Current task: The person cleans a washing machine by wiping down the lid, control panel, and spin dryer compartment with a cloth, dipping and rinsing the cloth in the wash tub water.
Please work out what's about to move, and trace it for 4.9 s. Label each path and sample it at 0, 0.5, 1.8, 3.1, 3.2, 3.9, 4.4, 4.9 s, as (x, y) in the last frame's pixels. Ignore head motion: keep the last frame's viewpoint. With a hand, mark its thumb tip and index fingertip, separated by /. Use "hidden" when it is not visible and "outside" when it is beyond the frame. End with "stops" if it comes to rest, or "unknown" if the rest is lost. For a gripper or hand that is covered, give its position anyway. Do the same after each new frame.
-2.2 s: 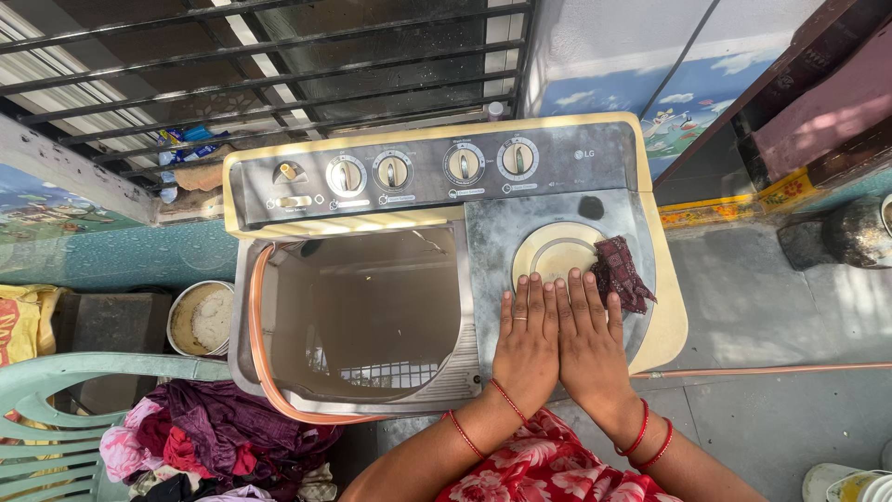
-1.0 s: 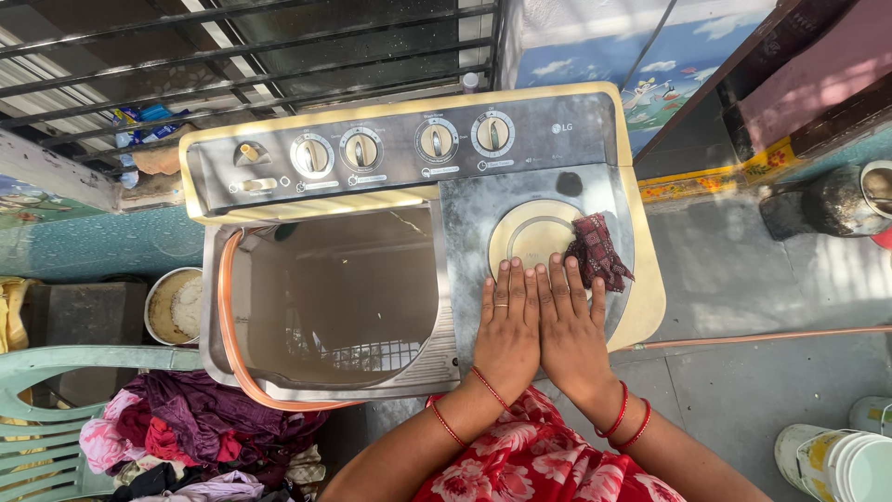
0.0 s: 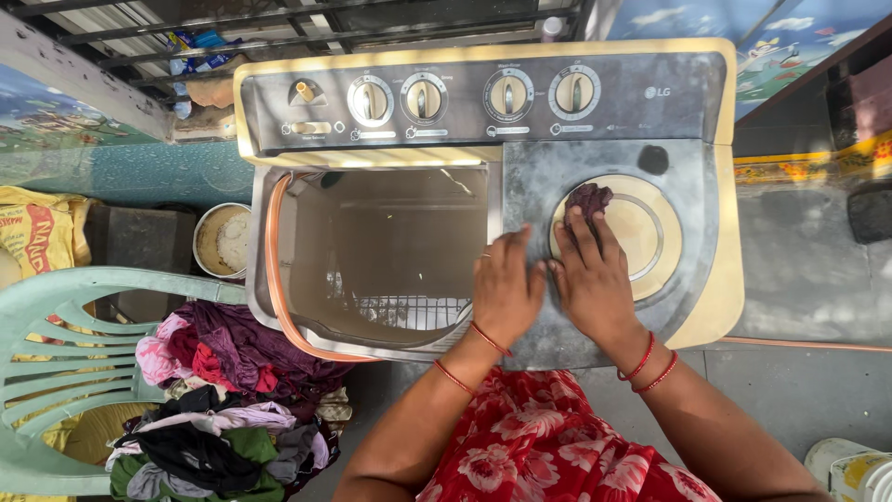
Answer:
dark maroon checked cloth: (588, 205) (565, 211) (598, 150) (613, 145) (677, 90) (577, 142) (539, 106) (452, 82)
left hand: (537, 269)/(524, 231) (435, 231)/(435, 247) (587, 244)/(573, 190) (582, 217)/(549, 169) (579, 219)/(546, 171) (546, 218)/(509, 166) (549, 213)/(510, 160) (536, 211)/(478, 170)
right hand: (553, 265)/(559, 227) (542, 248)/(544, 214) (603, 171)/(596, 139) (635, 171)/(629, 140) (681, 113)/(682, 81) (557, 168)/(547, 136) (540, 126)/(531, 103) (458, 114)/(436, 103)

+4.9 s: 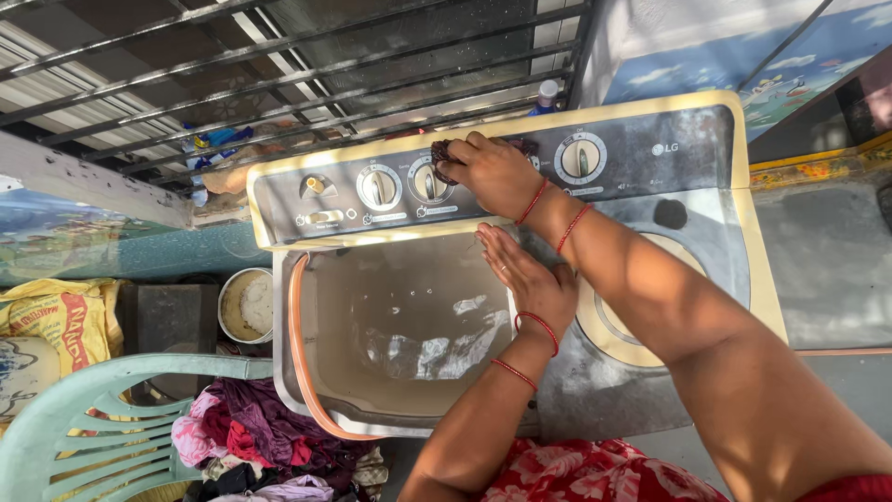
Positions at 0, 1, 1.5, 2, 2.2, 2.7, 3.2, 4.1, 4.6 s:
dark maroon checked cloth: (460, 158) (707, 195) (697, 131) (743, 290) (741, 265) (722, 216) (703, 256) (646, 231) (587, 238)
left hand: (555, 265)/(493, 231) (620, 283)/(601, 231) (633, 284)/(605, 231) (626, 281)/(598, 228) (626, 278)/(599, 226) (621, 281)/(594, 229) (620, 280)/(593, 229) (568, 299)/(547, 255) (540, 293)/(524, 254)
right hand: (469, 180)/(448, 172) (700, 216)/(697, 197) (696, 144)/(696, 118) (749, 299)/(749, 274) (741, 263)/(750, 236) (721, 210)/(731, 178) (675, 254)/(716, 219) (629, 247)/(640, 204) (589, 265)/(576, 247)

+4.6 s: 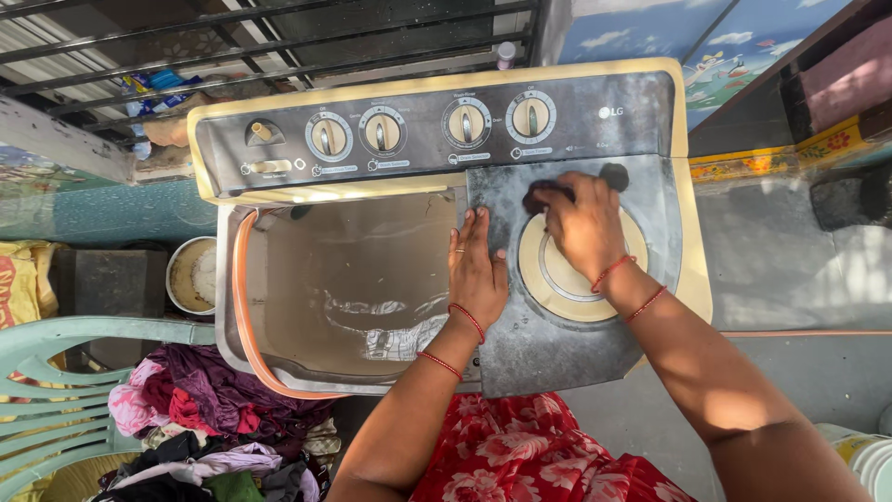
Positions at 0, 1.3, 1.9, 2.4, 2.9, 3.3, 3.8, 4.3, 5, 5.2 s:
dark maroon checked cloth: (546, 197) (519, 206) (611, 267) (566, 201) (568, 204) (613, 167) (661, 132) (636, 73) (682, 202) (688, 249)
left hand: (499, 252)/(483, 212) (475, 233)/(486, 206) (526, 235)/(513, 207) (531, 243)/(512, 211) (527, 250)/(513, 208) (542, 250)/(512, 206) (547, 250)/(511, 205) (553, 250)/(511, 204) stops
right hand: (547, 224)/(535, 206) (512, 231)/(512, 211) (603, 275)/(612, 257) (557, 220)/(560, 200) (567, 226)/(562, 201) (609, 178)/(611, 154) (654, 143)/(657, 118) (627, 85)/(632, 55) (677, 226)/(679, 199) (673, 280)/(683, 246)

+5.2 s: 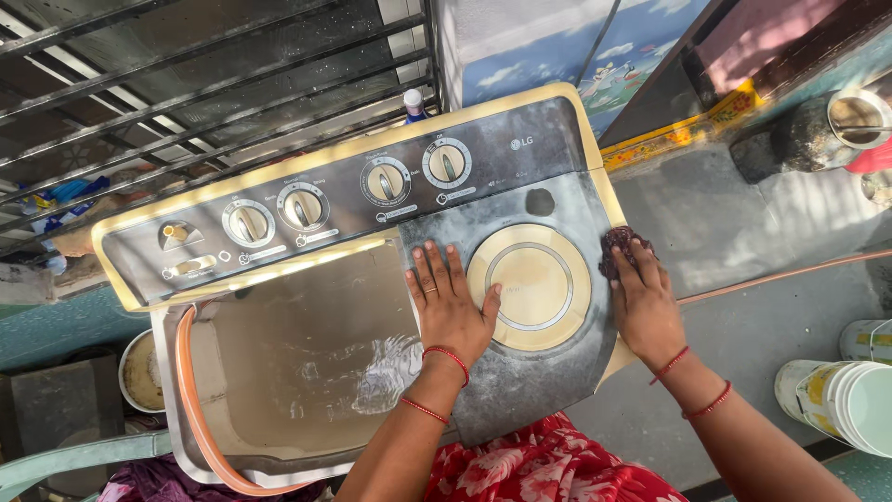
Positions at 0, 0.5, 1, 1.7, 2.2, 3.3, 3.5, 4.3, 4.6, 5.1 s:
dark maroon checked cloth: (620, 251) (555, 140) (432, 229) (413, 160) (372, 209) (342, 229) (366, 175) (248, 178) (266, 199) (227, 234)
left hand: (497, 285)/(446, 247) (499, 286)/(449, 247) (495, 280)/(416, 249) (464, 275)/(405, 244) (424, 304)/(347, 266) (311, 309)/(265, 271) (294, 280)/(239, 240) (276, 287)/(244, 243) (249, 286)/(204, 250) (245, 303)/(179, 262)
right hand: (614, 283)/(616, 249) (546, 168)/(556, 122) (443, 243)/(435, 228) (417, 167)/(417, 151) (362, 233)/(350, 219) (350, 241)/(333, 223) (379, 184)/(369, 172) (248, 186)/(234, 183) (261, 235)/(254, 238) (231, 258)/(218, 260)

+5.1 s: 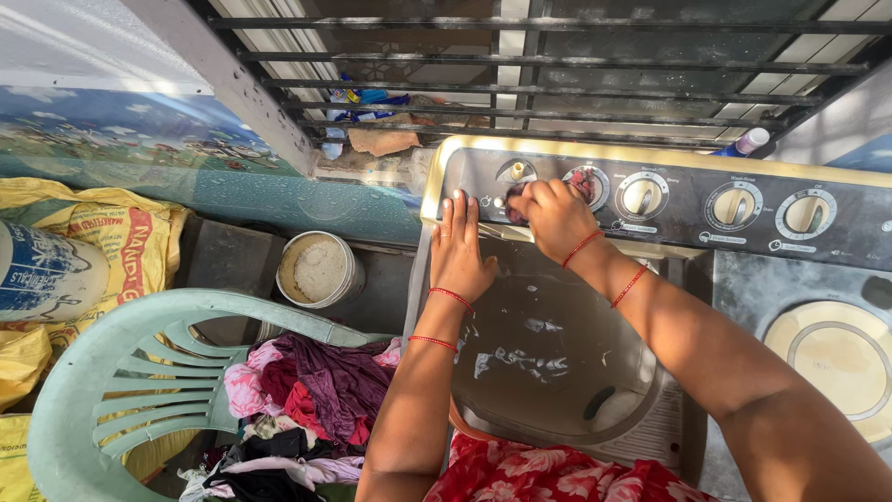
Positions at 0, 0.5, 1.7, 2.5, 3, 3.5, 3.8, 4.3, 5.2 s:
dark maroon checked cloth: (537, 197) (540, 206) (499, 137) (575, 205) (506, 221) (712, 262) (773, 302) (751, 322) (728, 439)
left hand: (495, 261)/(469, 198) (466, 279)/(448, 222) (477, 288)/(435, 232) (481, 283)/(441, 234) (451, 264)/(430, 229) (511, 275)/(488, 224) (603, 288)/(632, 230) (670, 341)/(691, 302) (572, 362)/(562, 345)
right hand: (526, 219)/(513, 215) (546, 213)/(533, 199) (510, 145)/(494, 138) (537, 228)/(539, 212) (480, 256)/(476, 237) (660, 290)/(664, 279) (710, 318)/(714, 311) (690, 324)/(697, 313) (687, 451)/(684, 426)

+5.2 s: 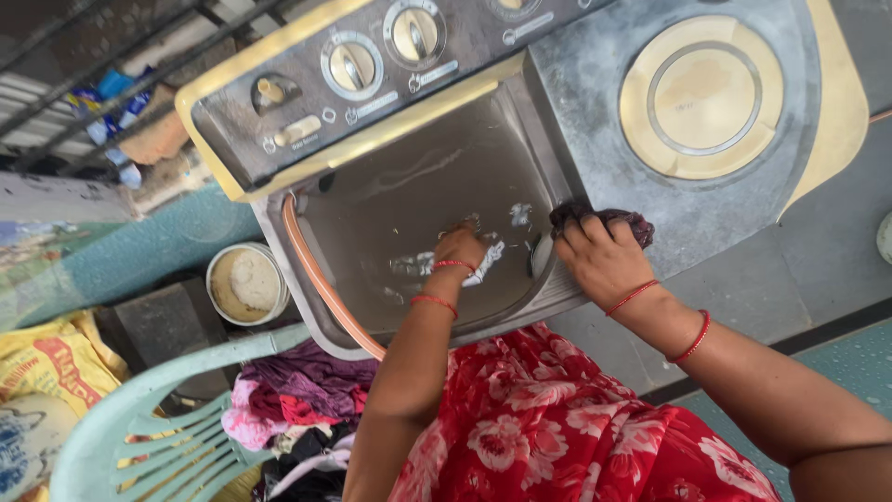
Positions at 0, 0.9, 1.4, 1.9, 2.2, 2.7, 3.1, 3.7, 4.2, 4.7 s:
dark maroon checked cloth: (602, 223) (545, 160) (527, 80) (510, 91) (384, 147) (406, 159) (442, 188) (313, 200) (501, 149) (526, 74)
left hand: (483, 235)/(470, 226) (505, 210)/(505, 197) (483, 227)/(484, 217) (409, 220)/(401, 202) (383, 255)/(379, 234) (357, 267)/(342, 243) (356, 270)/(338, 245) (357, 271)/(286, 235) (356, 270)/(301, 231) (355, 264)/(314, 227)
right hand: (576, 257)/(564, 237) (540, 199)/(534, 184) (510, 108)/(512, 93) (509, 106)/(505, 95) (395, 167)/(387, 157) (404, 152)/(426, 129) (447, 164)/(442, 155) (316, 194)/(324, 175) (477, 200)/(488, 161) (553, 73)/(560, 65)

